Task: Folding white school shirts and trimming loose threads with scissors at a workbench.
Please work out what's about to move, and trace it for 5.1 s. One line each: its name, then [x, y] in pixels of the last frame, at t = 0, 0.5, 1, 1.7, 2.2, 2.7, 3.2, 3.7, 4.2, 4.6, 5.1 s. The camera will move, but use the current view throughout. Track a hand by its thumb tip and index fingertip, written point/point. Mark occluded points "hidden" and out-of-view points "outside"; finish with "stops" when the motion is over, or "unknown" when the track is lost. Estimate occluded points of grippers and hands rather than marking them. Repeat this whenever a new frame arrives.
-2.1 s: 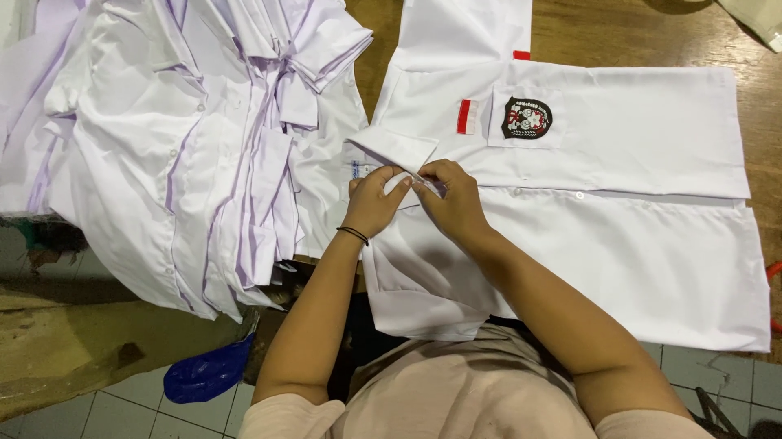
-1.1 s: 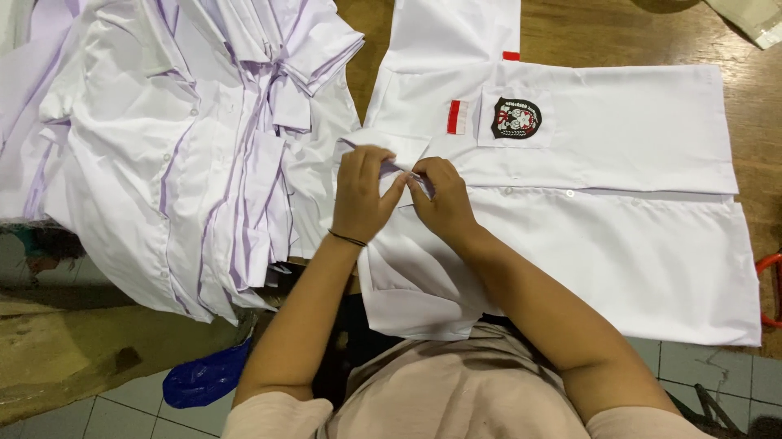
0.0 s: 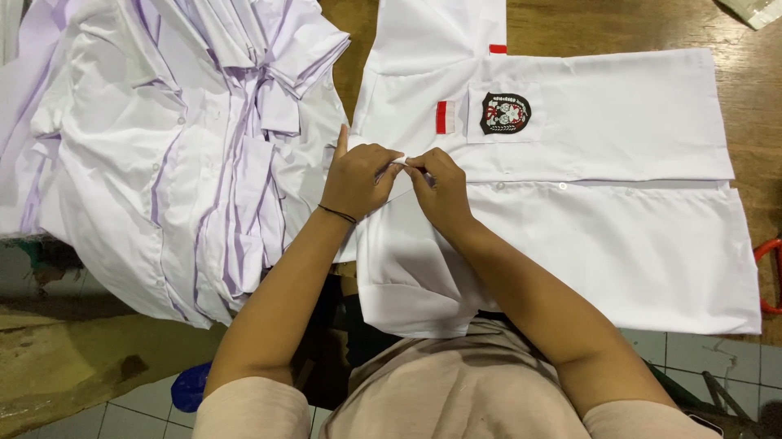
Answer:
left hand: [401, 165]/[399, 157] [405, 167]/[407, 159] [408, 166]/[407, 159] [415, 150]/[407, 153] [409, 161]/[397, 161] [398, 173]/[390, 173] [387, 185]/[379, 183] [398, 191]/[398, 191] [436, 184]/[438, 178] [440, 180]/[442, 176] [442, 178]/[445, 176]
right hand: [409, 167]/[407, 166] [413, 169]/[417, 168] [414, 169]/[411, 165] [417, 166]/[413, 161] [409, 169]/[410, 169] [402, 176]/[400, 173] [399, 182]/[401, 179] [453, 192]/[455, 183] [458, 190]/[460, 183] [449, 191]/[452, 184] [445, 191]/[451, 188]

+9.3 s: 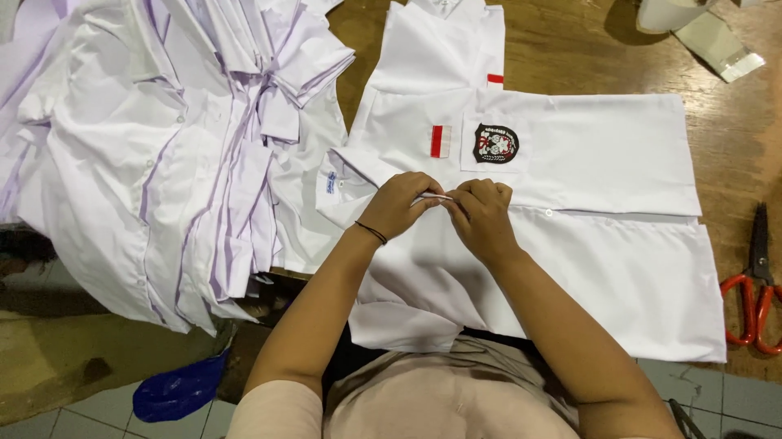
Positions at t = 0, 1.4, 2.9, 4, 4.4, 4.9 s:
left hand: [442, 202]/[440, 194] [438, 193]/[434, 198] [441, 192]/[450, 190] [444, 196]/[439, 202] [441, 203]/[440, 206] [462, 199]/[454, 196]
right hand: [445, 200]/[449, 197] [448, 198]/[456, 211] [452, 197]/[448, 193] [449, 196]/[451, 199] [477, 187]/[479, 193] [509, 212]/[513, 204]

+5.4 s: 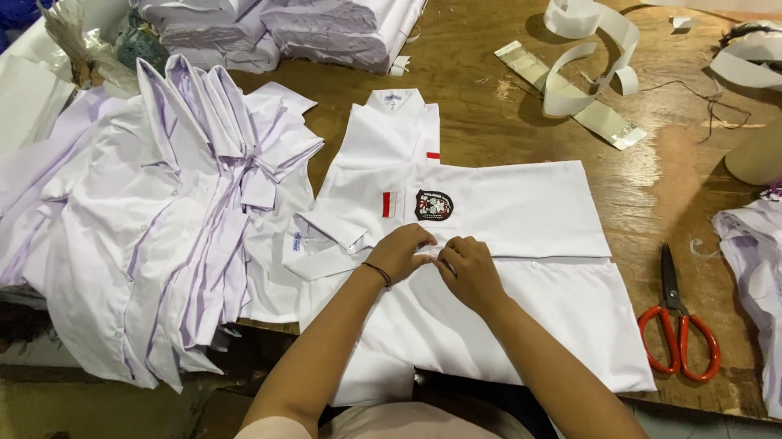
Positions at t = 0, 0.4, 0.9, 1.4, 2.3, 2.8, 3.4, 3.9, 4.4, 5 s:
left hand: [431, 259]/[432, 242] [430, 246]/[430, 241] [429, 249]/[429, 244] [434, 242]/[430, 243] [436, 246]/[431, 246] [435, 245]/[432, 243] [434, 244]/[432, 244] [433, 243]/[431, 245] [434, 254]/[432, 244] [433, 252]/[431, 247]

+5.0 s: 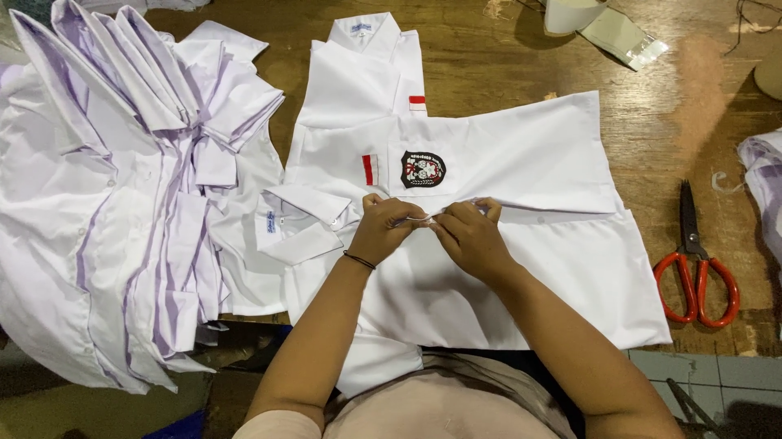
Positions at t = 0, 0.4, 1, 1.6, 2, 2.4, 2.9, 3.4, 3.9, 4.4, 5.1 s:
right hand: [432, 226]/[436, 222] [430, 223]/[433, 201] [434, 221]/[442, 223] [436, 221]/[442, 223] [436, 220]/[442, 222] [435, 220]/[441, 222] [436, 221]/[440, 222] [435, 221]/[438, 222] [437, 222]/[441, 221] [493, 211]/[487, 197] [592, 206]/[581, 199]

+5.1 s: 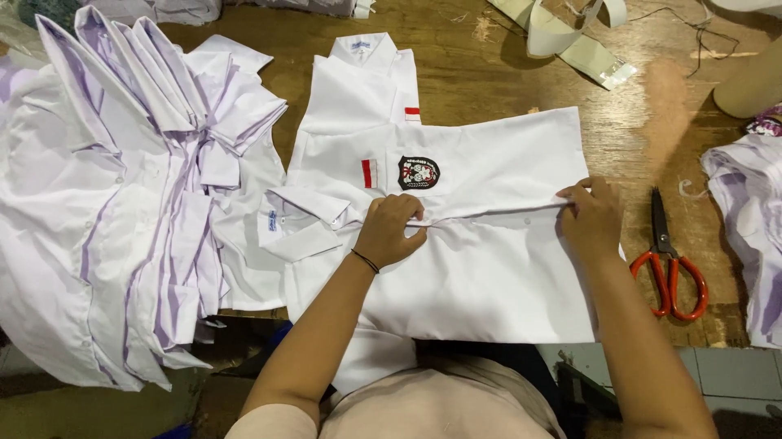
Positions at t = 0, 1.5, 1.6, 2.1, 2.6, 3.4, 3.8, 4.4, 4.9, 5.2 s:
left hand: [425, 229]/[418, 221] [477, 210]/[479, 208] [476, 209]/[478, 207] [474, 210]/[475, 209] [474, 211]/[477, 209] [479, 221]/[480, 219] stops
right hand: [572, 205]/[562, 198] [479, 220]/[485, 218] [480, 220]/[486, 219] [478, 220]/[484, 219] [477, 219]/[483, 219] [478, 220]/[484, 214] [483, 217]/[488, 222] [485, 217]/[489, 220] [485, 219]/[485, 221] [485, 219]/[488, 214]

